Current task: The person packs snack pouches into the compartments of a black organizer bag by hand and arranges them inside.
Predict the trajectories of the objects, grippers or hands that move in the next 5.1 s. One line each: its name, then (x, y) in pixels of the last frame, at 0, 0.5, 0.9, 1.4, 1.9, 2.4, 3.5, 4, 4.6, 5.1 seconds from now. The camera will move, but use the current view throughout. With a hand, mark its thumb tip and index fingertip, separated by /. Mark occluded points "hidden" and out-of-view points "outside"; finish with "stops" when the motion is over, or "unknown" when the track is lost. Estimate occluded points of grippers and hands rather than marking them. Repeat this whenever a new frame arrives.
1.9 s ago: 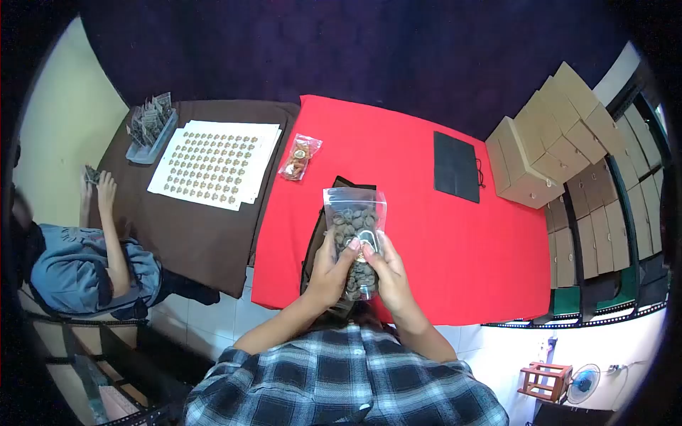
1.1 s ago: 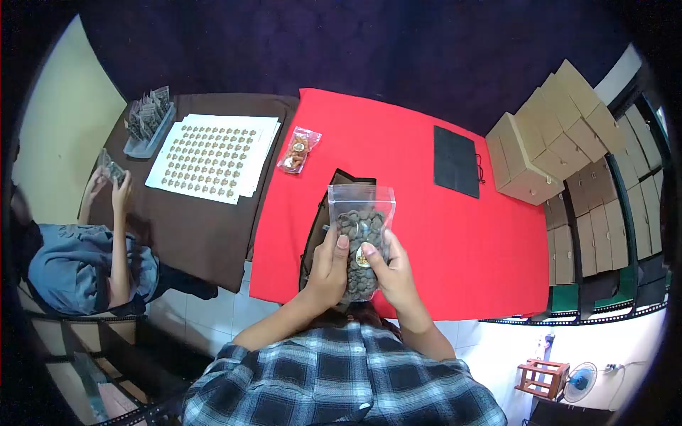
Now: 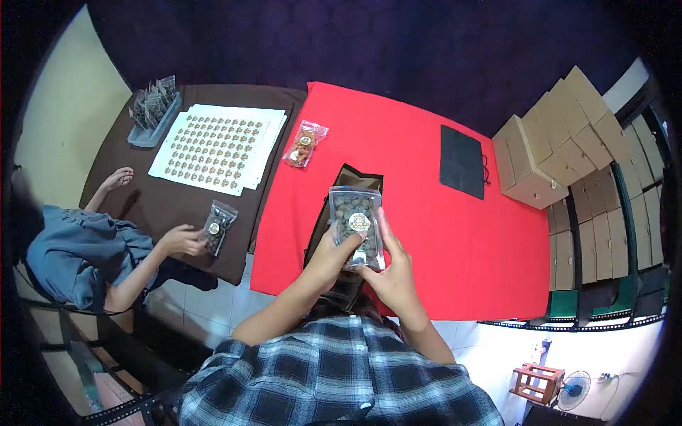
clear zip pouch of dark snacks with round sticker: (357, 227) (386, 199) (370, 188) (363, 196) (381, 226) (444, 255) (390, 235) (382, 248) (381, 253) (476, 297)
left hand: (363, 233)/(362, 220) (366, 236)/(364, 229) (360, 230)/(352, 232) (365, 243)/(370, 245) (381, 266)/(386, 254) (339, 218)/(368, 222) (356, 237)/(366, 226) (335, 226)/(355, 224) (332, 233)/(349, 227) (326, 226)/(369, 232)
right hand: (356, 267)/(384, 208) (376, 245)/(398, 204) (402, 231)/(387, 248) (426, 221)/(408, 239) (424, 219)/(409, 226) (461, 210)/(447, 230) (471, 221)/(460, 219) (438, 244)/(417, 238) (439, 242)/(421, 241) (503, 251)/(493, 267)

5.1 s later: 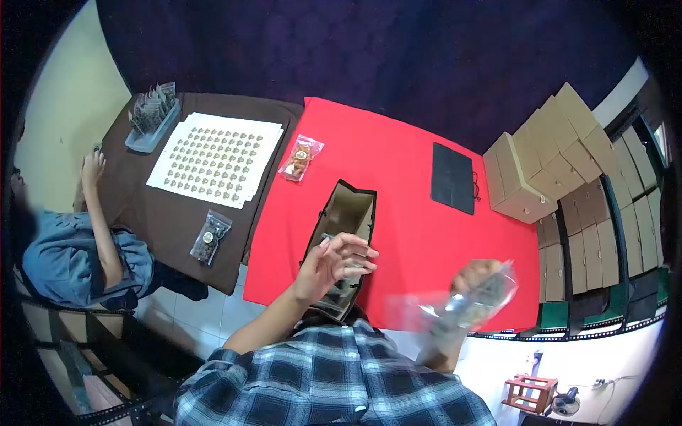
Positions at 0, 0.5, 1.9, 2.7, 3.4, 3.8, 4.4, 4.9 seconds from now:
clear zip pouch of dark snacks with round sticker: (467, 306) (468, 285) (399, 275) (375, 252) (357, 238) (349, 221) (330, 226) hidden
left hand: (325, 238)/(365, 245) (318, 227)/(369, 226) (321, 231)/(371, 228) (303, 229)/(361, 225) (340, 240)/(359, 225) (347, 255)/(342, 242) (348, 268)/(346, 249) (223, 223)/(225, 218)
right hand: (492, 262)/(483, 277) (487, 258)/(480, 272) (447, 230)/(430, 241) (416, 232)/(411, 245) (373, 246)/(377, 225) (365, 224)/(365, 221) (352, 227)/(351, 219) (290, 226)/(288, 210)

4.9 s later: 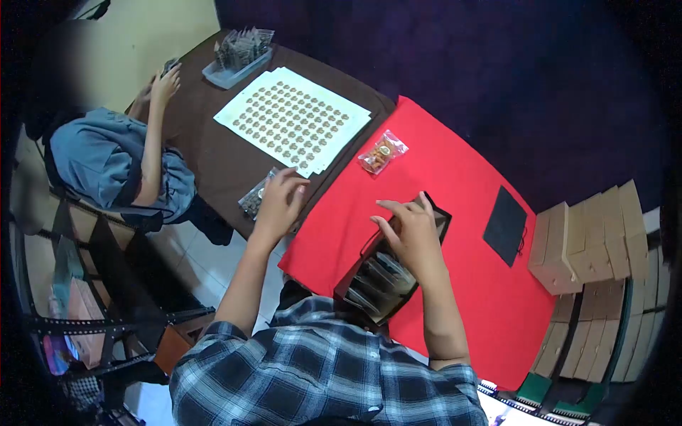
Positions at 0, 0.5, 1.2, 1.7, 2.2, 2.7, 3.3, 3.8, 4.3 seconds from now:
clear zip pouch of dark snacks with round sticker: (257, 196) (267, 196) (258, 159) (284, 147) (404, 205) (403, 198) (413, 225) (453, 281) (462, 356)
left hand: (302, 190)/(305, 184) (247, 186)/(247, 184) (243, 154)/(244, 150) (259, 139)/(264, 131) (402, 213)/(388, 180) (403, 200)/(389, 173) (432, 258)/(405, 207) (453, 339)/(479, 286) (476, 365)/(492, 329)
right hand: (379, 220)/(382, 205) (264, 197)/(280, 206) (245, 148)/(253, 150) (289, 132)/(284, 139) (417, 222)/(409, 199) (391, 276)/(454, 213) (408, 288)/(457, 244) (500, 276)/(483, 247) (509, 334)/(544, 305)

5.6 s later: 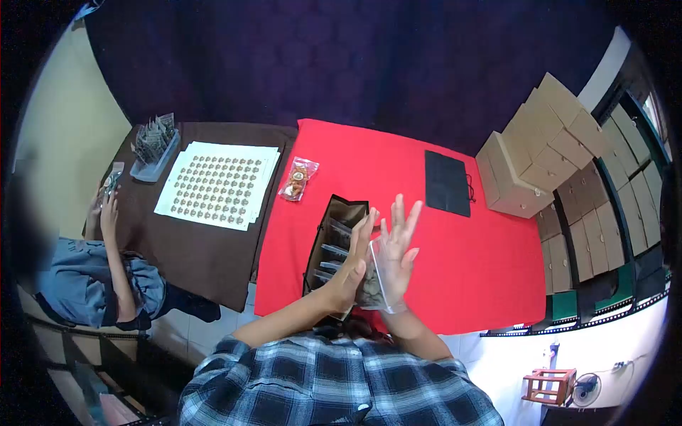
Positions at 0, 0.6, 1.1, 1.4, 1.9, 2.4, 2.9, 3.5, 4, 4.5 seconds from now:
clear zip pouch of dark snacks with round sticker: (372, 279) (350, 271) (365, 265) (358, 276) (365, 298) (380, 241) (365, 260) (361, 263) (370, 253) (370, 275)
left hand: (360, 263)/(369, 213) (330, 236)/(354, 209) (368, 253)/(372, 241) (362, 251)/(353, 250) (354, 260)/(362, 260) (396, 284)/(387, 232) (374, 260)/(372, 259) (355, 258)/(369, 253) (383, 269)/(381, 233) (360, 252)/(375, 242)
right hand: (429, 252)/(417, 199) (374, 235)/(395, 213) (383, 236)/(377, 237) (369, 250)/(366, 248) (398, 268)/(375, 265) (388, 261)/(387, 225) (377, 253)/(374, 246) (388, 252)/(374, 248) (377, 255)/(396, 236) (390, 241)/(387, 241)

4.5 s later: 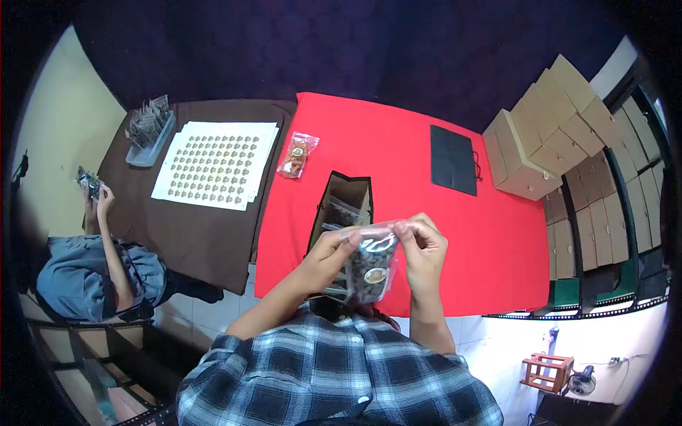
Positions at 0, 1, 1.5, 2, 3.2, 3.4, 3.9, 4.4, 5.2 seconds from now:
clear zip pouch of dark snacks with round sticker: (373, 263) (380, 230) (359, 211) (359, 213) (363, 204) (363, 200) (370, 197) (408, 234) (354, 251)
left hand: (362, 239)/(379, 227) (367, 230)/(370, 213) (369, 223)/(356, 203) (374, 232)/(357, 207) (330, 227)/(322, 214) (324, 222)/(315, 225) (325, 221)/(330, 228) (358, 270)/(351, 266) (337, 245)/(343, 248)
right hand: (395, 226)/(392, 226) (389, 235)/(379, 219) (359, 263)/(389, 211) (368, 257)/(381, 215) (357, 256)/(370, 214) (348, 254)/(360, 212) (350, 254)/(375, 217) (418, 244)/(409, 225) (390, 233)/(371, 229)

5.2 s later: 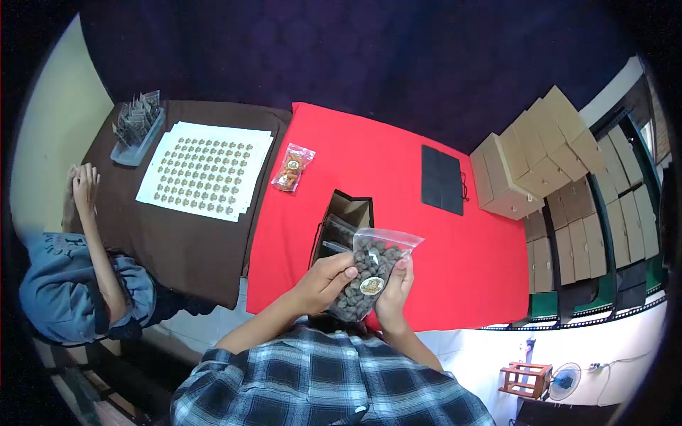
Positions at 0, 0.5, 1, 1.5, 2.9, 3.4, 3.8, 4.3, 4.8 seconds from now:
clear zip pouch of dark snacks with round sticker: (370, 275) (353, 272) (355, 278) (373, 283) (378, 266) (379, 286) (423, 253) (391, 290) (394, 267)
left hand: (356, 269)/(357, 271) (336, 251)/(327, 267) (350, 253)/(341, 258) (376, 256)/(375, 253) (387, 280)/(383, 252) (372, 273)/(381, 264) (417, 304)/(416, 249) (381, 261)/(388, 262) (396, 271)/(387, 245)
right hand: (404, 258)/(384, 253) (382, 248)/(366, 256) (390, 250)/(376, 263) (402, 254)/(388, 270) (402, 267)/(405, 243) (404, 266)/(392, 262) (449, 263)/(434, 248) (415, 259)/(408, 256) (426, 247)/(424, 226)

